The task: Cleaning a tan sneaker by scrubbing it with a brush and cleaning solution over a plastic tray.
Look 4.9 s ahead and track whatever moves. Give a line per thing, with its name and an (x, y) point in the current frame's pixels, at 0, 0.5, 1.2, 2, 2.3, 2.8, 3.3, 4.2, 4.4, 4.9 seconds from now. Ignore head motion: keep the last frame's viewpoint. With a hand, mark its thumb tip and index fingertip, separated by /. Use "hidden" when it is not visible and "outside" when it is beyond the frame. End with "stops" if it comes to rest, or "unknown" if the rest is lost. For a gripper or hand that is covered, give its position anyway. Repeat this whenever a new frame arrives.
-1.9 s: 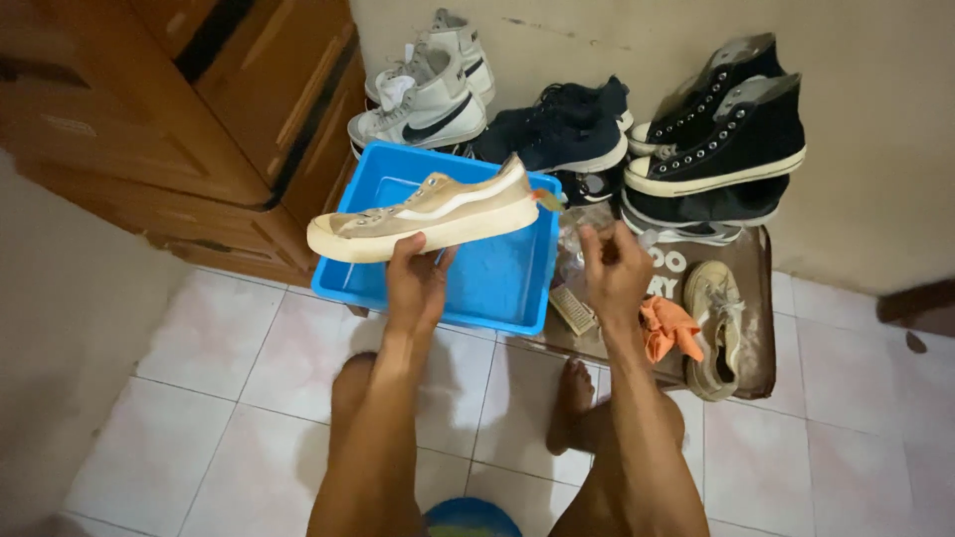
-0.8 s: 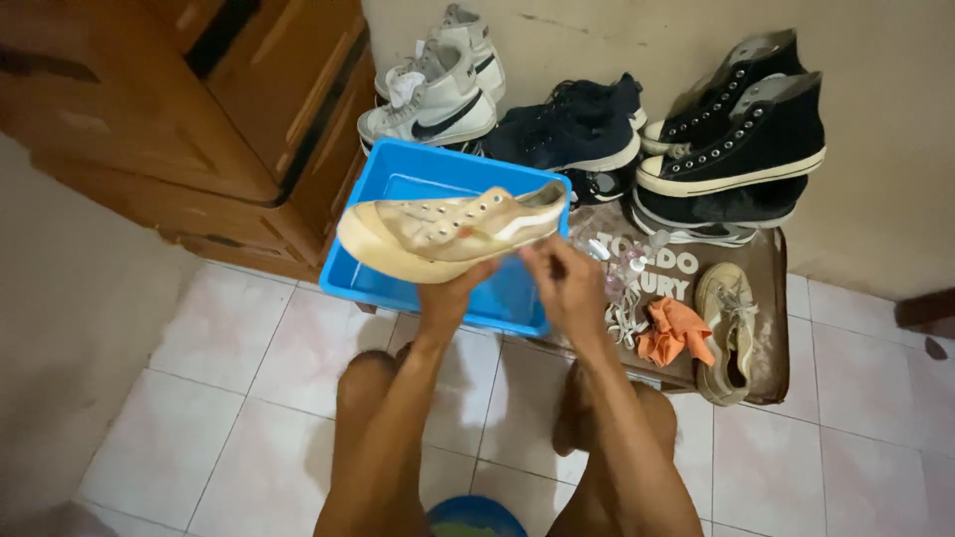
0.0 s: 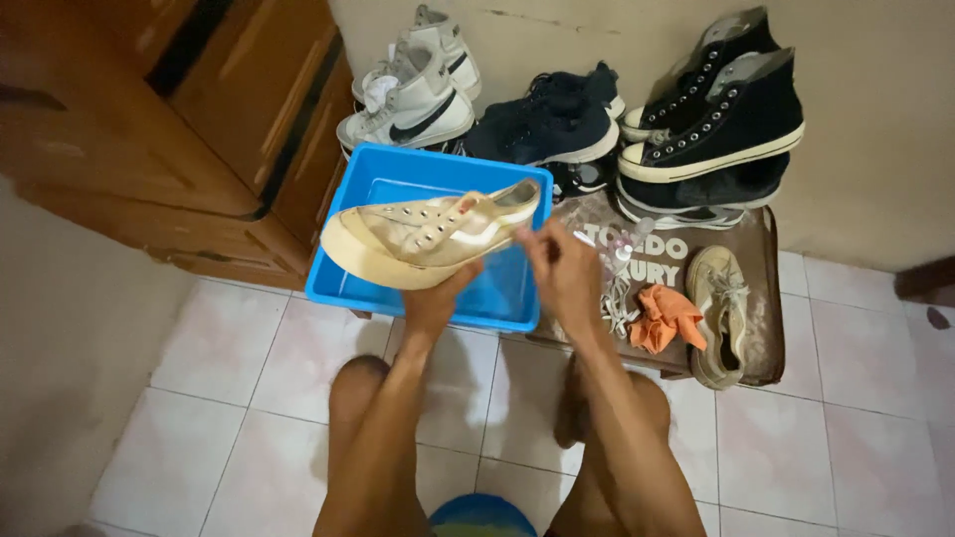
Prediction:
tan sneaker with white stripe: (428, 236) (420, 237) (410, 230) (419, 228) (410, 235) (423, 223) (427, 231) (364, 208) (372, 208) (410, 219)
yellow-green toothbrush: (500, 227) (513, 219) (461, 259) (448, 267) (489, 245) (544, 219) (509, 214) (489, 225) (483, 240) (494, 232)
left hand: (484, 263)/(448, 227) (476, 261)/(436, 229) (459, 249)/(419, 223) (482, 253)/(442, 229) (470, 251)/(424, 221) (391, 222)/(410, 203) (417, 217)/(455, 220) (359, 213)/(385, 204) (367, 215)/(394, 208) (402, 218)/(432, 216)
right hand: (514, 239)/(532, 256) (522, 236)/(538, 258) (475, 266)/(487, 283) (466, 276)/(488, 297) (501, 249)/(517, 268) (519, 255)/(558, 178) (508, 243)/(506, 204) (510, 235)/(505, 235) (511, 252)/(503, 247) (519, 230)/(515, 232)

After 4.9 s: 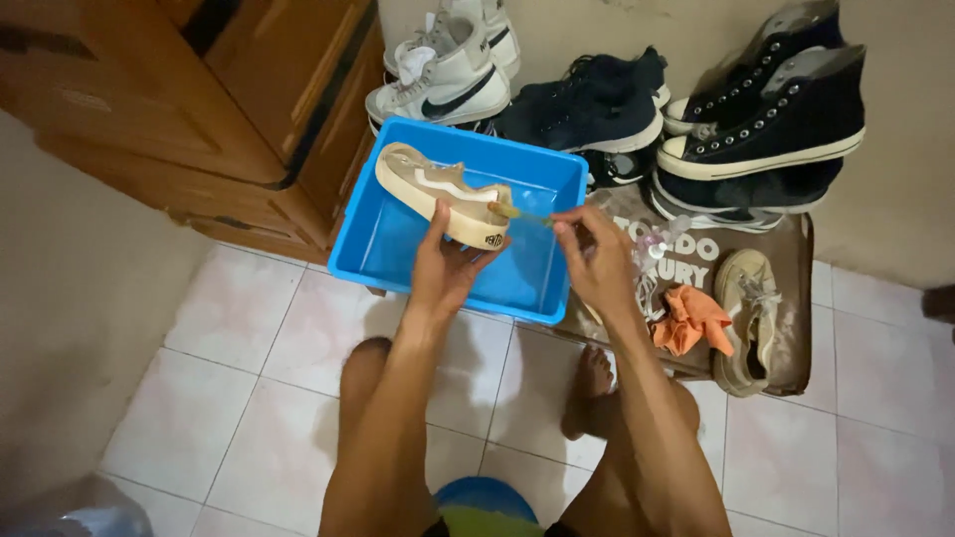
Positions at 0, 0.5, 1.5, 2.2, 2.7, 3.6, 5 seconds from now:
tan sneaker with white stripe: (445, 197) (457, 202) (437, 196) (429, 195) (459, 204) (473, 206) (485, 204)
yellow-green toothbrush: (531, 218) (527, 219) (530, 203) (518, 216) (535, 197) (543, 217) (525, 211)
left hand: (439, 195)/(465, 196) (444, 198)/(471, 199) (442, 195)/(456, 197) (436, 192)/(449, 190) (458, 200)/(479, 205) (461, 200)/(486, 203) (444, 200)/(486, 200)
right hand: (559, 217)/(553, 219) (550, 222)/(547, 224) (553, 212)/(552, 215) (533, 227)/(531, 235) (555, 218)/(554, 225) (556, 232)/(558, 237) (542, 232)/(541, 237)

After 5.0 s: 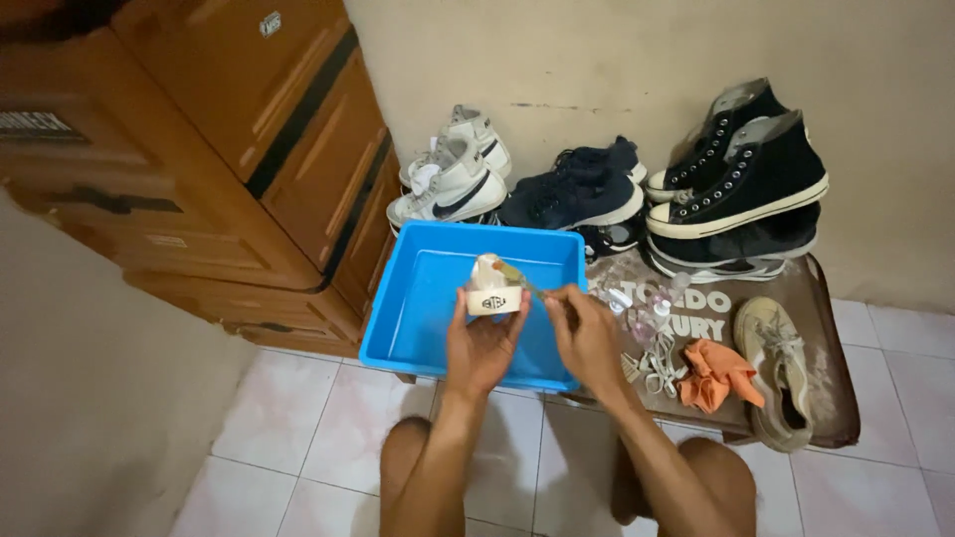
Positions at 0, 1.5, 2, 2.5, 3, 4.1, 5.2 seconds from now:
tan sneaker with white stripe: (494, 285) (491, 284) (474, 282) (472, 277) (456, 271) (445, 261) (444, 243)
yellow-green toothbrush: (528, 286) (545, 280) (544, 297) (543, 278) (548, 292) (533, 297) (550, 289)
left hand: (458, 285)/(495, 282) (474, 281)/(505, 278) (460, 275)/(489, 273) (465, 275)/(490, 277) (467, 272)/(476, 272) (483, 273)/(455, 271) (501, 287)/(454, 262)
right hand: (545, 302)/(546, 307) (563, 291)/(562, 292) (563, 306)/(566, 308) (563, 291)/(565, 295) (567, 304)/(569, 305) (549, 306)/(550, 309) (565, 298)/(565, 300)

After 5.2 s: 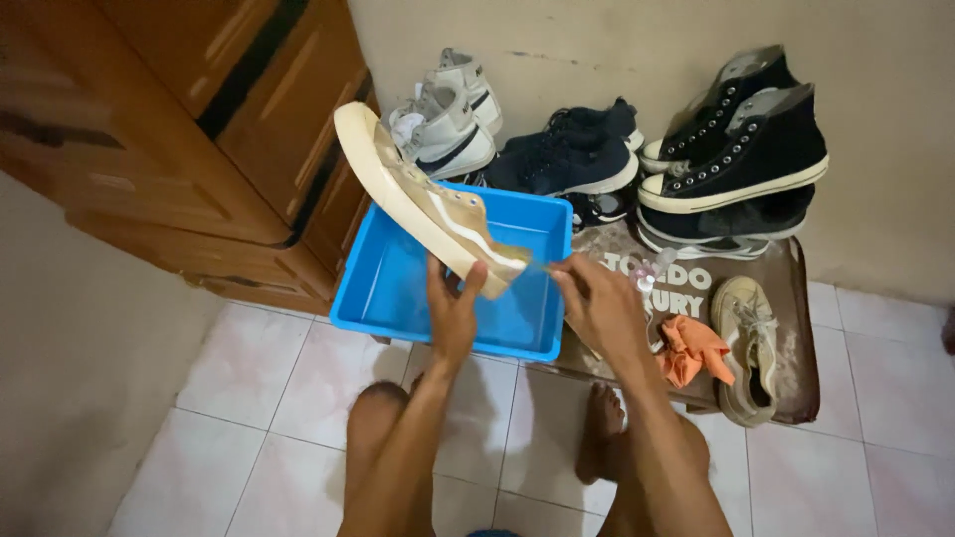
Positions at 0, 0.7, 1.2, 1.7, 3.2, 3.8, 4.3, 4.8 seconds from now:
tan sneaker with white stripe: (424, 206) (420, 207) (408, 211) (422, 232) (415, 222) (422, 227) (404, 233) (451, 247)
yellow-green toothbrush: (536, 263) (543, 265) (559, 257) (532, 256) (532, 269) (510, 267) (535, 259) (523, 262)
left hand: (484, 258)/(434, 227) (477, 259)/(427, 228) (465, 248)/(417, 228) (427, 240)/(442, 228) (448, 240)/(427, 231) (466, 247)/(424, 240) (440, 246)/(422, 235) (428, 248)/(459, 239)
right hand: (551, 273)/(550, 275) (563, 276)/(564, 278) (588, 272)/(588, 271) (554, 270)/(553, 270) (551, 279)/(553, 278) (528, 279)/(529, 282) (557, 270)/(555, 273) (545, 268)/(546, 270)

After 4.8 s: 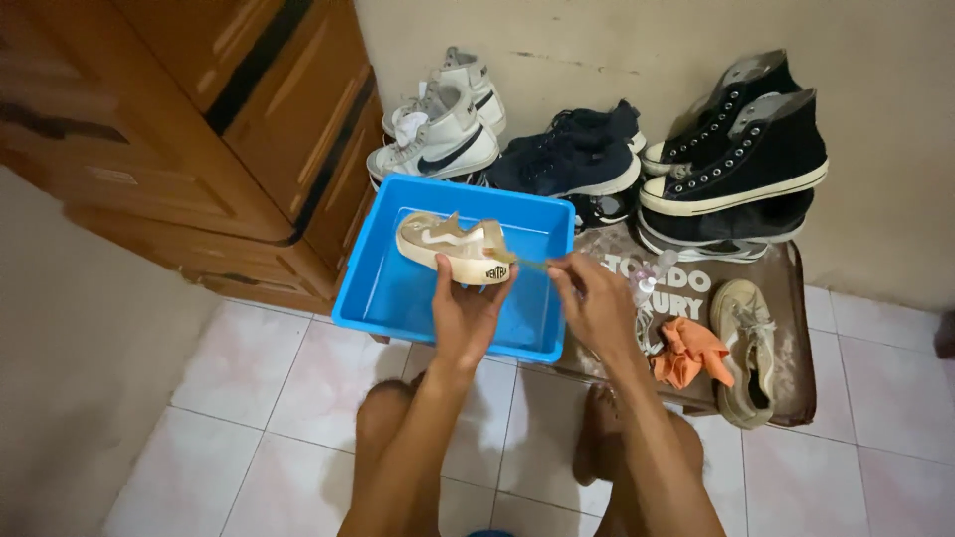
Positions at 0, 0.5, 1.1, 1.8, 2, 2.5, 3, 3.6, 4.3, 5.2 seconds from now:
tan sneaker with white stripe: (455, 246) (477, 248) (475, 253) (465, 248) (470, 247) (472, 245) (478, 248) (479, 248) (465, 249) (483, 251)
yellow-green toothbrush: (527, 263) (516, 271) (533, 267) (542, 251) (533, 255) (533, 253) (533, 258) (535, 251) (533, 267) (535, 246)
left hand: (433, 247)/(463, 238) (446, 250)/(485, 242) (446, 248)/(487, 248) (441, 245)/(481, 243) (449, 243)/(486, 240) (453, 244)/(486, 238) (453, 245)/(491, 239) (458, 246)/(493, 242) (444, 244)/(477, 238) (453, 250)/(498, 247)
right hand: (549, 268)/(550, 270) (534, 275)/(535, 276) (554, 268)/(554, 274) (563, 261)/(564, 261) (556, 263)/(556, 269) (553, 262)/(552, 267) (549, 265)/(548, 265) (555, 258)/(553, 260) (555, 272)/(557, 276) (514, 307)/(533, 230)

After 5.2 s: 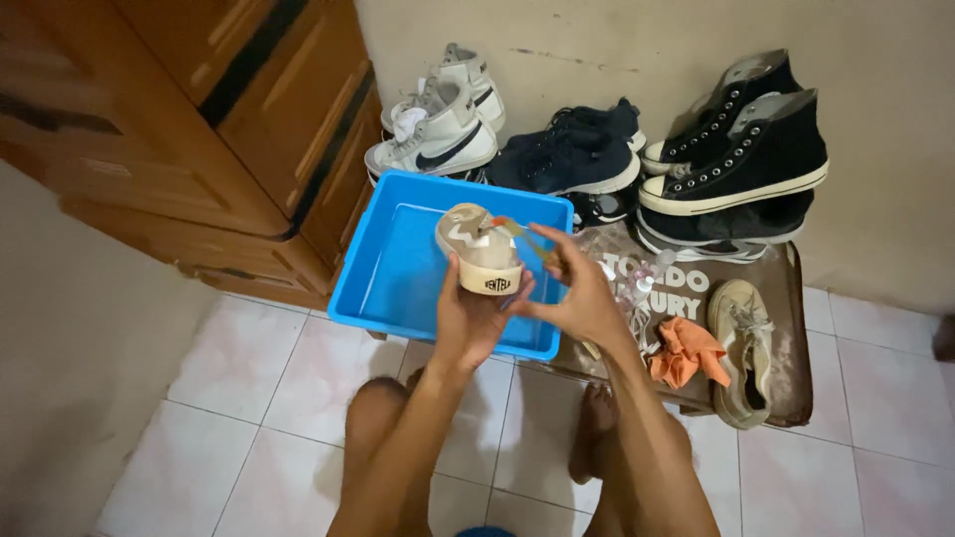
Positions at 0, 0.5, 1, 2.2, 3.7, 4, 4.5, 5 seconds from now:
tan sneaker with white stripe: (479, 248) (510, 264) (492, 263) (511, 243) (492, 243) (494, 243) (495, 234) (497, 232)
yellow-green toothbrush: (531, 243) (528, 247) (501, 254) (507, 266) (499, 252) (505, 262) (526, 250) (510, 261)
left hand: (449, 247)/(495, 245) (471, 252)/(473, 252) (522, 284)/(475, 242) (493, 275)/(461, 245) (489, 266)/(447, 237) (494, 269)/(450, 236) (471, 258)/(439, 236) (481, 268)/(434, 229)
right hand: (510, 305)/(530, 228) (513, 298)/(520, 246) (511, 289)/(506, 250) (518, 270)/(525, 269) (523, 255)/(532, 264) (521, 262)/(532, 265) (538, 251)/(551, 254) (531, 262)/(535, 267)

